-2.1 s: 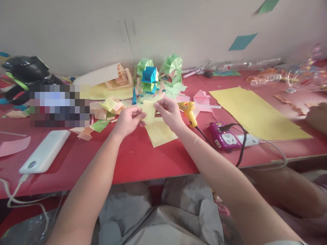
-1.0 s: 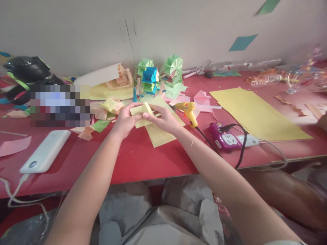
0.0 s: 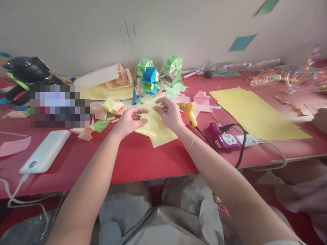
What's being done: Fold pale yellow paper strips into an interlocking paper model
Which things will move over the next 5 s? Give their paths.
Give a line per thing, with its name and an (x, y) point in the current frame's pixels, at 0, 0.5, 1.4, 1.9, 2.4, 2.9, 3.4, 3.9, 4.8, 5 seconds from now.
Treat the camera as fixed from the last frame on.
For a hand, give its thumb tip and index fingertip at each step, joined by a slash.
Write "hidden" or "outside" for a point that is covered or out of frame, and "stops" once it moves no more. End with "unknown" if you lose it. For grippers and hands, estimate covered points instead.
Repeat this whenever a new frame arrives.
folded pale yellow paper: (150, 120) (150, 119) (147, 119) (146, 116) (147, 111) (147, 119) (147, 108) stops
left hand: (150, 120)/(149, 113) (150, 118)/(147, 109) (147, 110)/(148, 111) (145, 105)/(145, 110) (139, 103)/(138, 105) (151, 115)/(149, 114) (142, 110)/(138, 108) (148, 117)/(148, 112) (151, 112)/(148, 113) (148, 112)/(147, 114)
right hand: (154, 108)/(155, 105) (156, 104)/(153, 107) (147, 110)/(151, 116) (147, 113)/(149, 118) (148, 110)/(154, 105) (149, 115)/(143, 116) (145, 114)/(148, 110) (153, 112)/(149, 111) (150, 112)/(148, 114) (150, 112)/(145, 113)

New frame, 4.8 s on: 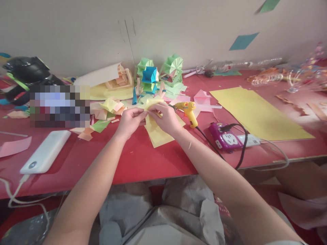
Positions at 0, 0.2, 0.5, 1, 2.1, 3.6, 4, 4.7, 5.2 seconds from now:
folded pale yellow paper: (149, 110) (149, 110) (148, 109) (146, 106) (144, 110) (145, 107) (145, 108) (141, 107) (145, 109)
left hand: (151, 112)/(148, 113) (148, 111)/(147, 114) (147, 109)/(145, 110) (143, 106)/(143, 109) (136, 103)/(135, 108) (143, 112)/(143, 113) (141, 112)/(141, 113) (146, 109)/(141, 107) (146, 111)/(143, 113)
right hand: (150, 112)/(148, 114) (150, 112)/(146, 113) (148, 111)/(142, 113) (146, 113)/(141, 112) (145, 114)/(151, 112) (153, 103)/(154, 106) (150, 104)/(157, 114) (149, 105)/(152, 115) (146, 106)/(156, 115)

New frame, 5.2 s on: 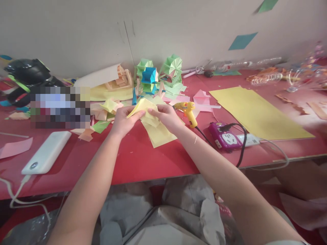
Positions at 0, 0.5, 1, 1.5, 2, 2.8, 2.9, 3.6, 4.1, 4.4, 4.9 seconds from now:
left hand: (145, 112)/(143, 114) (143, 113)/(140, 114) (143, 116)/(139, 115) (140, 115)/(138, 115) (145, 116)/(141, 115) (148, 110)/(140, 109) (149, 111)/(141, 108) (138, 105)/(134, 102) (141, 110)/(137, 106) (141, 111)/(140, 107) (138, 111)/(130, 101)
right hand: (145, 107)/(156, 116) (145, 113)/(151, 118) (148, 112)/(150, 117) (146, 113)/(152, 118) (142, 116)/(154, 121) (147, 108)/(154, 115) (146, 108)/(153, 115) (147, 107)/(151, 113) (149, 106)/(153, 110) (147, 106)/(153, 109) (143, 129)/(143, 102)

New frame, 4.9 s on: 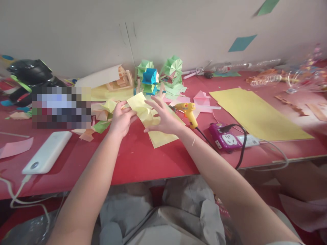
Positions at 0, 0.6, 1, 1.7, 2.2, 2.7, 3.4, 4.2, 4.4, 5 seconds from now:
folded pale yellow paper: (142, 109) (147, 109) (145, 118) (144, 118) (145, 121) (147, 125) (147, 125) (146, 124) (146, 124) (144, 121)
left hand: (139, 111)/(131, 102) (142, 108)/(143, 106) (146, 111)/(144, 111) (145, 111)/(145, 109) (146, 114)/(147, 113) (145, 121)/(150, 114) (143, 121)/(152, 114) (149, 120)/(148, 112) (149, 120)/(148, 114) (148, 116)/(145, 111)
right hand: (144, 129)/(144, 102) (149, 110)/(150, 110) (150, 110)/(148, 112) (149, 113)/(142, 111) (145, 122)/(148, 116) (146, 119)/(148, 120) (147, 118)/(149, 118) (146, 114)/(151, 115) stops

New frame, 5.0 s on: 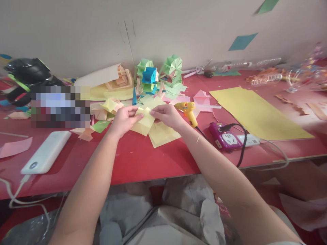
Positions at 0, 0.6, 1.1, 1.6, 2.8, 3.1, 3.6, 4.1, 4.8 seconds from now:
folded pale yellow paper: (144, 120) (143, 119) (144, 121) (147, 119) (144, 106) stops
left hand: (148, 115)/(144, 111) (147, 114)/(142, 109) (148, 115)/(145, 110) (147, 113)/(146, 110) (140, 113)/(135, 100) (139, 109)/(140, 105) (144, 111)/(140, 102) (145, 111)/(141, 108) (143, 110)/(139, 108)
right hand: (147, 113)/(150, 116) (149, 111)/(154, 118) (145, 109)/(156, 118) (149, 104)/(160, 114) (154, 109)/(151, 108) (158, 111)/(149, 111) (148, 110)/(147, 107) (147, 110)/(151, 102) (144, 113)/(151, 116)

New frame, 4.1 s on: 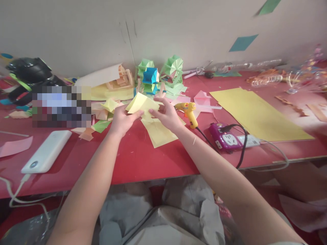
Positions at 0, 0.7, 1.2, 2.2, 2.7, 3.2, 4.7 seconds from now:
folded pale yellow paper: (143, 106) (143, 106) (147, 119) (148, 123) (147, 122) (147, 124) (149, 116)
left hand: (146, 111)/(141, 108) (144, 110)/(139, 108) (140, 105)/(138, 101) (147, 115)/(143, 113) (147, 115)/(143, 113) (149, 117)/(144, 114) (143, 117)/(141, 109)
right hand: (147, 110)/(151, 102) (144, 114)/(151, 116) (151, 111)/(150, 113) (148, 111)/(153, 117) (148, 109)/(157, 118) (147, 108)/(158, 119) (152, 111)/(154, 107)

